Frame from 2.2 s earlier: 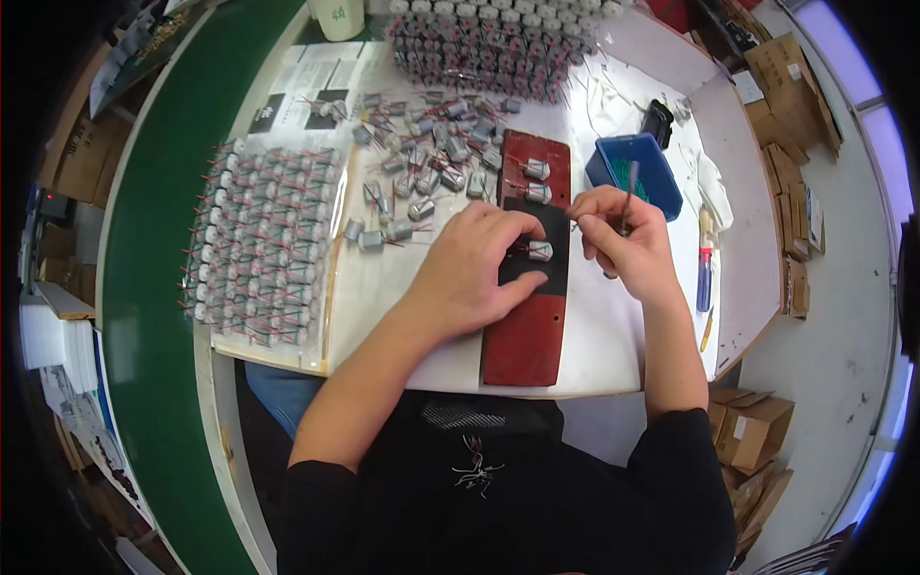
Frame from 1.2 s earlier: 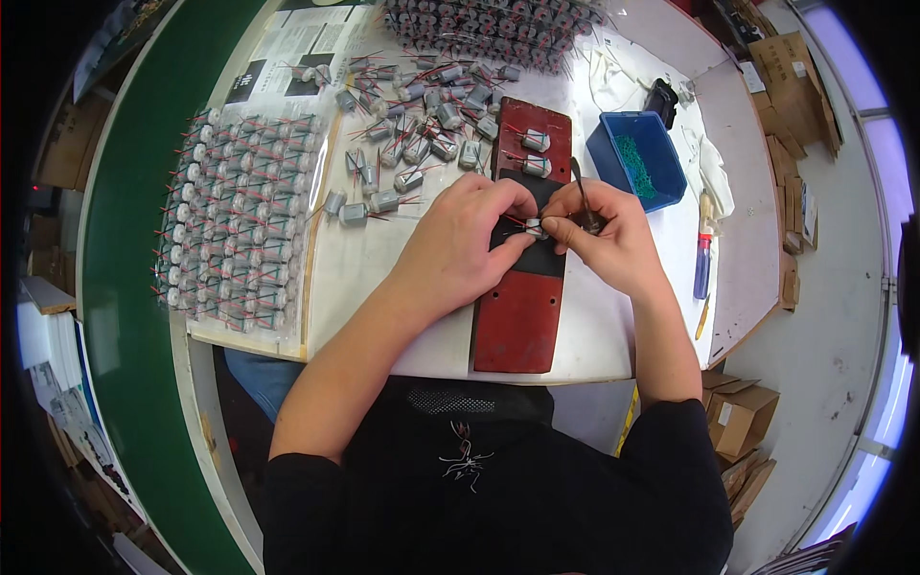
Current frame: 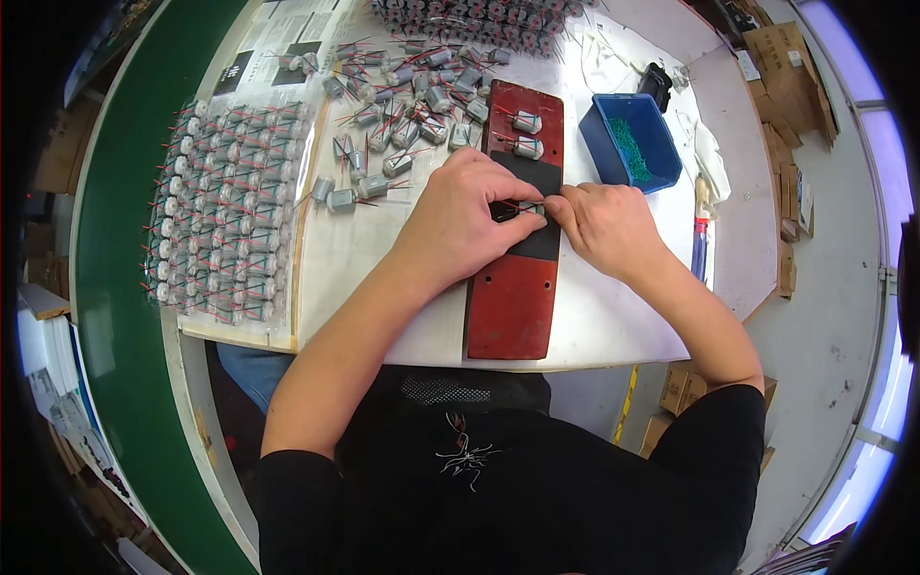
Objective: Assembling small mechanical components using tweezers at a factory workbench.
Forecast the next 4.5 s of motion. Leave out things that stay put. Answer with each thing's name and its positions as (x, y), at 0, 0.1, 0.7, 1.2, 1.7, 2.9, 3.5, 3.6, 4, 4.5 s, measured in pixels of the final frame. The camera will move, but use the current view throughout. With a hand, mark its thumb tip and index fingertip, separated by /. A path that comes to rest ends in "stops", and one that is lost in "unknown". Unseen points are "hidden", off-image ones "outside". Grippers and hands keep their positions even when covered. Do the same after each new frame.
metal tweezers: hidden hidden hidden (650, 121) (628, 123) (627, 169) (576, 176) (576, 175) (574, 175) (572, 201)
small silver motor with leads: (530, 207) (531, 208) (531, 209) (520, 174) (522, 154) stops
small silver motor with leads: hidden hidden hidden hidden hidden (517, 192) (523, 217) stops
left hand: (534, 221)/(532, 197) (535, 221)/(532, 197) (531, 221)/(531, 197) (516, 191)/(520, 163) (440, 158)/(436, 129) (512, 208)/(509, 183) (517, 226)/(515, 205) (516, 226)/(513, 205) (523, 223)/(516, 202) (528, 226)/(527, 201)
right hand: (545, 202)/(574, 216) (543, 204)/(573, 218) (548, 206)/(571, 221) (641, 140)/(645, 148) (643, 156)/(638, 142) (569, 193)/(564, 184) (536, 211)/(536, 208) (535, 210)/(536, 209) (532, 207)/(537, 202) (561, 197)/(571, 221)

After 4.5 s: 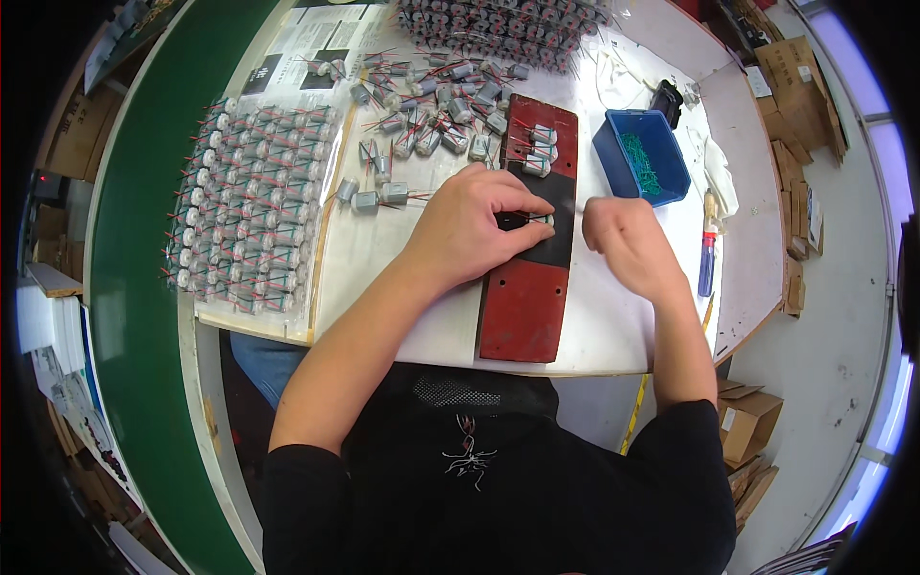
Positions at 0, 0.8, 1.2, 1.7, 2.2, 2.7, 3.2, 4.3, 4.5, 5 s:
metal tweezers: (584, 211) (562, 218) (556, 217) (560, 214) (630, 145) (678, 158) (694, 174) (629, 200) (637, 208) (608, 194)
small silver motor with leads: (540, 220) (540, 220) (539, 218) (542, 219) (533, 175) stops
small silver motor with leads: hidden hidden hidden hidden hidden hidden (461, 211) hidden hidden (544, 232)
left hand: (542, 234)/(541, 210) (543, 233)/(541, 209) (541, 231)/(539, 211) (541, 232)/(541, 210) (478, 175)/(472, 144) (492, 194)/(487, 167) (468, 226)/(467, 198) (559, 237)/(552, 230) (556, 238)/(551, 230) (536, 236)/(538, 223)
right hand: (573, 206)/(582, 230) (551, 212)/(583, 229) (549, 220)/(580, 235) (564, 210)/(588, 226) (639, 174)/(640, 163) (647, 172)/(655, 178) (651, 169)/(654, 163) (574, 221)/(569, 214) (576, 225)/(575, 215) (569, 212)/(568, 209)

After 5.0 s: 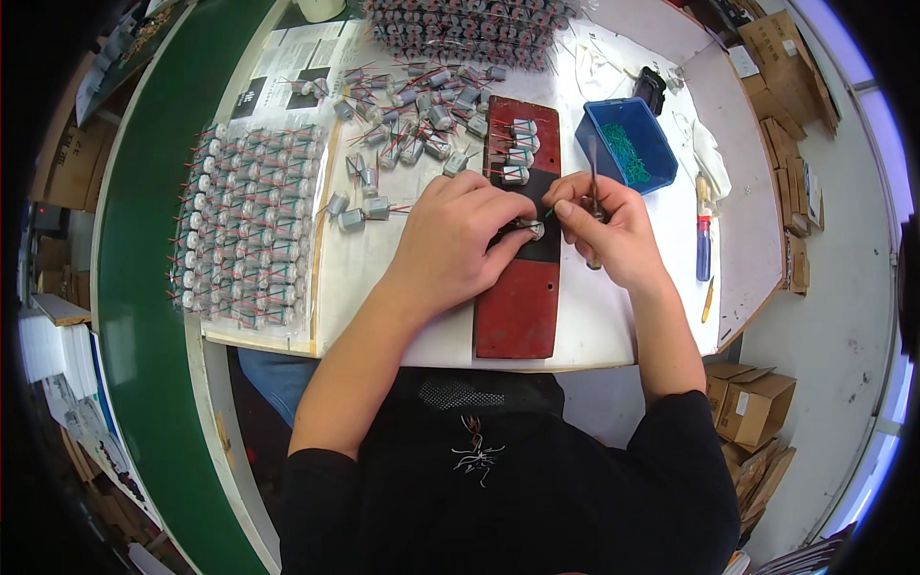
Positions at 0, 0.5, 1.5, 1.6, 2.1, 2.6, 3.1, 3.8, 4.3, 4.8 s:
metal tweezers: (594, 187) (574, 187) (586, 183) (567, 210) (549, 220) (548, 221) (621, 149) (654, 148) (657, 152) (674, 164)
small silver motor with leads: (532, 230) (532, 230) (531, 228) (534, 229) (533, 226) (529, 224) (521, 195) stops
left hand: (524, 234)/(525, 221) (522, 243)/(522, 232) (533, 239)/(528, 217) (535, 240)/(531, 217) (535, 237)/(529, 215) (535, 239)/(529, 218) (478, 179)/(472, 158) (425, 166)/(407, 134) (431, 177)/(413, 161) (447, 174)/(432, 146)
right hand: (555, 208)/(555, 205) (541, 224)/(543, 220) (559, 213)/(574, 224) (562, 216)/(582, 231) (546, 219)/(573, 234) (544, 228)/(575, 241) (632, 164)/(631, 155) (626, 152)/(633, 152) (635, 151)/(637, 145) (629, 158)/(631, 156)

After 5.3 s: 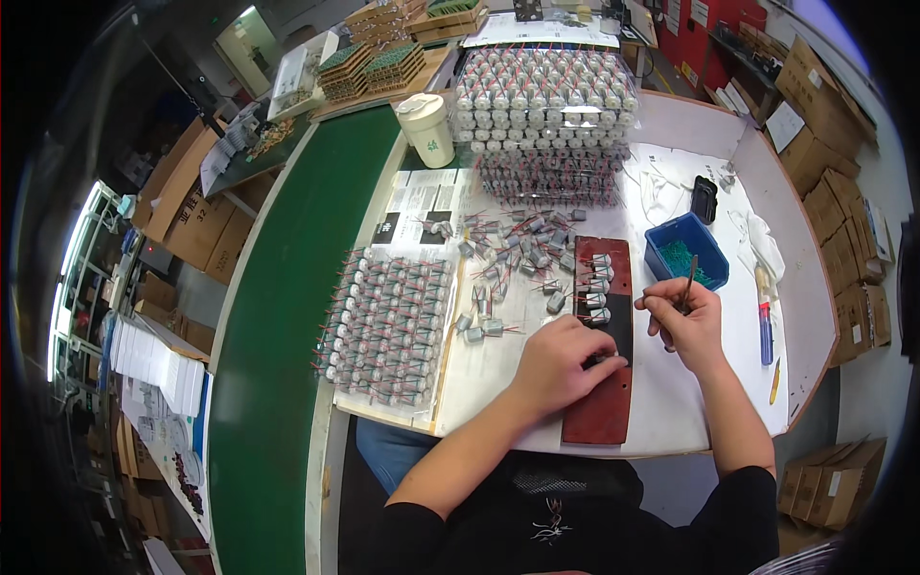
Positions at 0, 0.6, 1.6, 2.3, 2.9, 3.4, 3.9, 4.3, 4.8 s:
metal tweezers: (687, 285) (674, 298) (659, 299) (636, 317) (633, 313) (637, 312) (624, 340) (623, 344) (629, 339)
tiny green wire piece: hidden hidden (620, 325) (609, 353) hidden hidden hidden hidden hidden
left hand: (617, 360)/(604, 357) (617, 353)/(609, 337) (594, 349)/(589, 327) (595, 360)/(596, 346) (600, 358)/(595, 333) (609, 356)/(607, 340) stops
right hand: (650, 299)/(648, 294) (636, 317)/(636, 311) (626, 322)/(624, 317) (612, 347)/(615, 343) (611, 345)/(615, 341) (621, 337)/(634, 340) (621, 341)/(649, 349) (618, 345)/(648, 353) (628, 341)/(654, 345)

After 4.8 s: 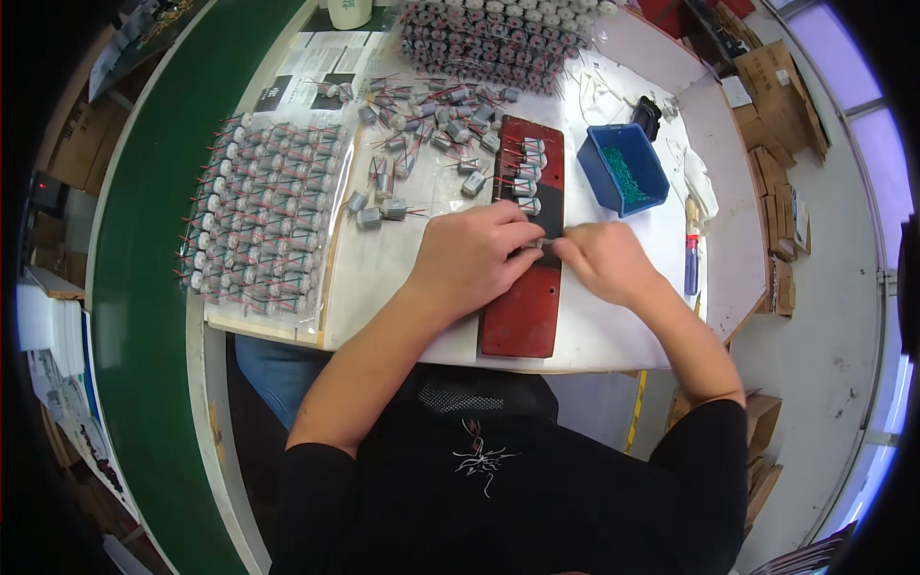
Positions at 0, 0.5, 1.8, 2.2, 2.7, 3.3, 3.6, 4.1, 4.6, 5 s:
metal tweezers: (552, 240) (608, 155) (637, 184) (600, 212) (602, 212) (601, 201) (569, 217) stops
small silver motor with leads: (535, 246) (525, 216) stops
small silver motor with leads: (473, 184) (473, 184) (525, 242) (518, 239) (524, 246) (531, 254) stops
tiny green wire piece: hidden hidden hidden hidden (539, 231) (556, 225) (537, 253) hidden hidden hidden
left hand: (534, 254)/(530, 235) (472, 191)/(461, 168) (521, 250)/(520, 241) (534, 251)/(531, 234) (524, 246)/(528, 235) (517, 264)/(520, 244) (521, 266)/(521, 250) (523, 267)/(517, 256) (534, 264)/(526, 237) (531, 265)/(525, 236)
right hand: (552, 242)/(578, 251) (630, 179)/(619, 167) (596, 199)/(596, 193) (551, 232)/(551, 227) (546, 233)/(543, 223) (564, 216)/(562, 216) (543, 249)/(541, 244) stops

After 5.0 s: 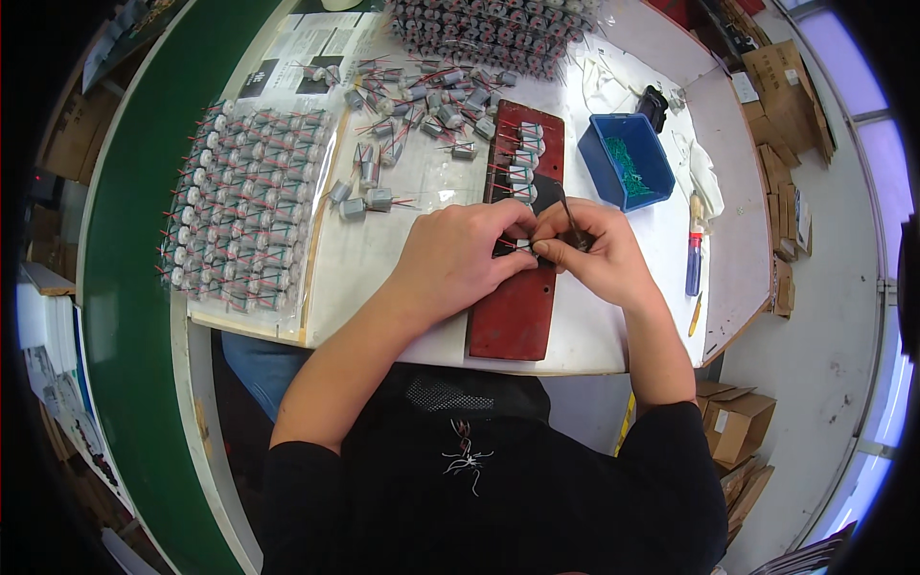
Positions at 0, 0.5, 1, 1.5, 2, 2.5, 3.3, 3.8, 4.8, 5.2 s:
metal tweezers: (569, 217) (569, 218) (566, 230) (548, 244) (546, 243) (547, 248) (576, 219) (585, 214) (563, 208) (570, 207)
right hand: (539, 245)/(543, 242) (535, 245)/(545, 242) (564, 240)/(582, 253) (551, 245)/(577, 256) (542, 246)/(572, 258) (541, 256)/(575, 265) (553, 244)/(568, 253) (544, 249)/(553, 243) (545, 248)/(556, 241) (549, 247)/(565, 243)

